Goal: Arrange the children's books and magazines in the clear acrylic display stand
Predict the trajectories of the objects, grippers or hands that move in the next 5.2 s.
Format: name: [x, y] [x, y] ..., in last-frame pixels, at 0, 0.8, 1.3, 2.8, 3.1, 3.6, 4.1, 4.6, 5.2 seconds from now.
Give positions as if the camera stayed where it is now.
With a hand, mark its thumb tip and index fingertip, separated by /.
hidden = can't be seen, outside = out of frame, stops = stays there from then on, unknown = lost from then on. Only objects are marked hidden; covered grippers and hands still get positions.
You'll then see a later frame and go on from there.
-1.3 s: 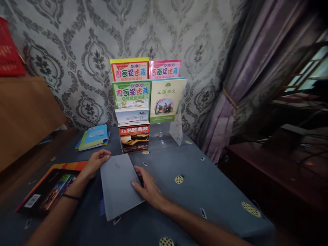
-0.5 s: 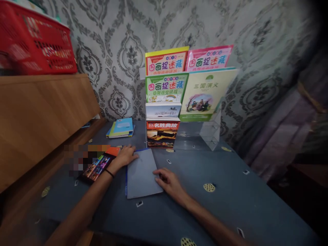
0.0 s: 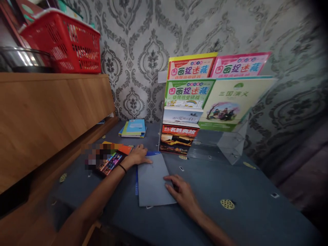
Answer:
gray notebook: [155, 180] [146, 178] [145, 171] [153, 168] stops
light blue book with a girl on the cover: [136, 126] [136, 126] [136, 126] [137, 126] [136, 126] [138, 124] [131, 127] [140, 156] [150, 178]
black book with colorful pictures and a barcode: [106, 162] [106, 162] [109, 162] [121, 150] stops
left hand: [153, 162]/[146, 155] [145, 156]/[142, 154] [101, 177]/[113, 159] [138, 135]/[137, 130] [146, 132]/[143, 129] [139, 127]/[137, 129] [128, 125]/[126, 128] [127, 135]/[125, 140] [166, 129]/[163, 133]
right hand: [166, 184]/[162, 179] [157, 194]/[157, 181] [156, 195]/[153, 179] [152, 192]/[151, 175] [152, 193]/[152, 175] [153, 190]/[152, 174] [153, 184]/[153, 172] [159, 174]/[163, 157] [170, 187]/[162, 181]

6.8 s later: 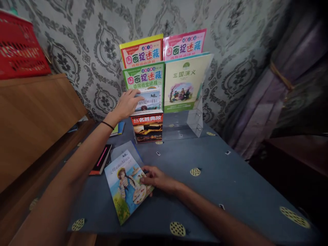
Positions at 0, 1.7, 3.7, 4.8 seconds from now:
gray notebook: [126, 149] [124, 158] [167, 185] [234, 111]
light blue book with a girl on the cover: [128, 185] [121, 175] stops
pale blue and white storybook: [148, 101] [147, 101] [144, 107] [148, 102]
right hand: [139, 183]/[137, 177] [130, 163]/[135, 160] [181, 177]/[172, 170] [231, 125]/[222, 142]

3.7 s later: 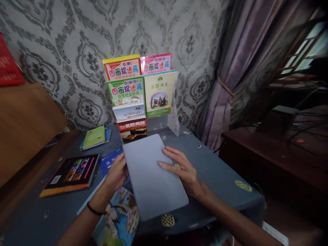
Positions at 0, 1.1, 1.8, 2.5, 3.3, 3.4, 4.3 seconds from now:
gray notebook: [154, 176] [194, 112] [148, 91] [145, 95] [155, 92] [151, 97] [136, 109]
pale blue and white storybook: [130, 113] [132, 109] [129, 113] [132, 112] [135, 111] [127, 105] [129, 102]
right hand: [165, 170]/[157, 165] [194, 123]/[192, 137] [163, 96]/[157, 98] [161, 97]/[156, 100] [167, 96]/[162, 98] [163, 98]/[160, 102] [145, 114]/[148, 117]

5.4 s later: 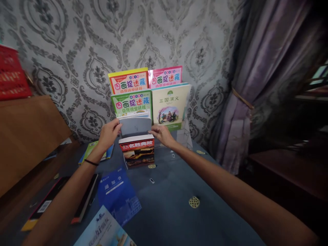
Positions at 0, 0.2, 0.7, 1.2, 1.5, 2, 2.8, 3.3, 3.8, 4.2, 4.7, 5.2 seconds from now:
left hand: [121, 125]/[118, 130] [121, 127]/[117, 132] [122, 129]/[118, 129] [123, 130]/[119, 132] [123, 129]/[121, 130] [123, 129]/[121, 126] [123, 130]/[122, 128] [123, 129]/[122, 127] [122, 129]/[121, 127] [122, 129]/[121, 127] [122, 129]/[117, 123] [125, 127]/[124, 116]
right hand: [147, 131]/[155, 136] [146, 131]/[153, 136] [148, 125]/[148, 121] [144, 123]/[148, 125] [146, 124]/[149, 126] [147, 124]/[148, 125] [148, 129]/[151, 132] [148, 129]/[147, 126] [149, 131]/[146, 123] [150, 130]/[146, 121] [151, 134]/[147, 126] [152, 137]/[147, 131]

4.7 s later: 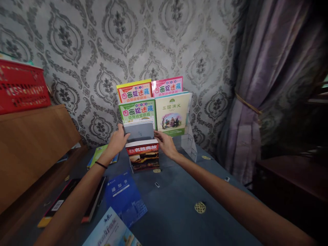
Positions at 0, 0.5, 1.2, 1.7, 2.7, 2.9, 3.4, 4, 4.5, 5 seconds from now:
left hand: [128, 134]/[123, 128] [130, 132]/[130, 122] [132, 134]/[128, 121] [131, 135]/[124, 122] [128, 130]/[127, 137] [129, 131]/[125, 136] [128, 131]/[125, 135] [127, 131]/[125, 134] [125, 129]/[125, 126] [125, 130]/[124, 127]
right hand: [155, 138]/[151, 132] [156, 142]/[151, 136] [165, 144]/[158, 141] [160, 143]/[155, 137] [151, 134]/[156, 140] [150, 134]/[156, 140] [152, 134]/[154, 137] [138, 132]/[136, 129] [141, 136]/[137, 129] [148, 131]/[149, 119]

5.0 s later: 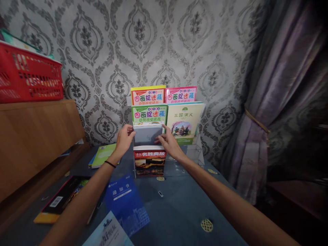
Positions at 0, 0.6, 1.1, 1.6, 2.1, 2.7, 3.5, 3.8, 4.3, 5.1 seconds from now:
left hand: [134, 132]/[133, 129] [134, 132]/[134, 131] [134, 132]/[134, 131] [133, 133]/[132, 132] [133, 134]/[132, 135] [129, 144]/[136, 138] [134, 139]/[135, 130] [134, 137]/[136, 134] [134, 136]/[136, 134] [134, 135]/[135, 128]
right hand: [158, 136]/[160, 124] [157, 135]/[159, 125] [160, 139]/[158, 131] [160, 138]/[161, 131] [152, 136]/[149, 126] [153, 135]/[151, 126] [153, 135]/[150, 126] [158, 136]/[158, 126] [161, 137]/[160, 130] [163, 135]/[162, 129]

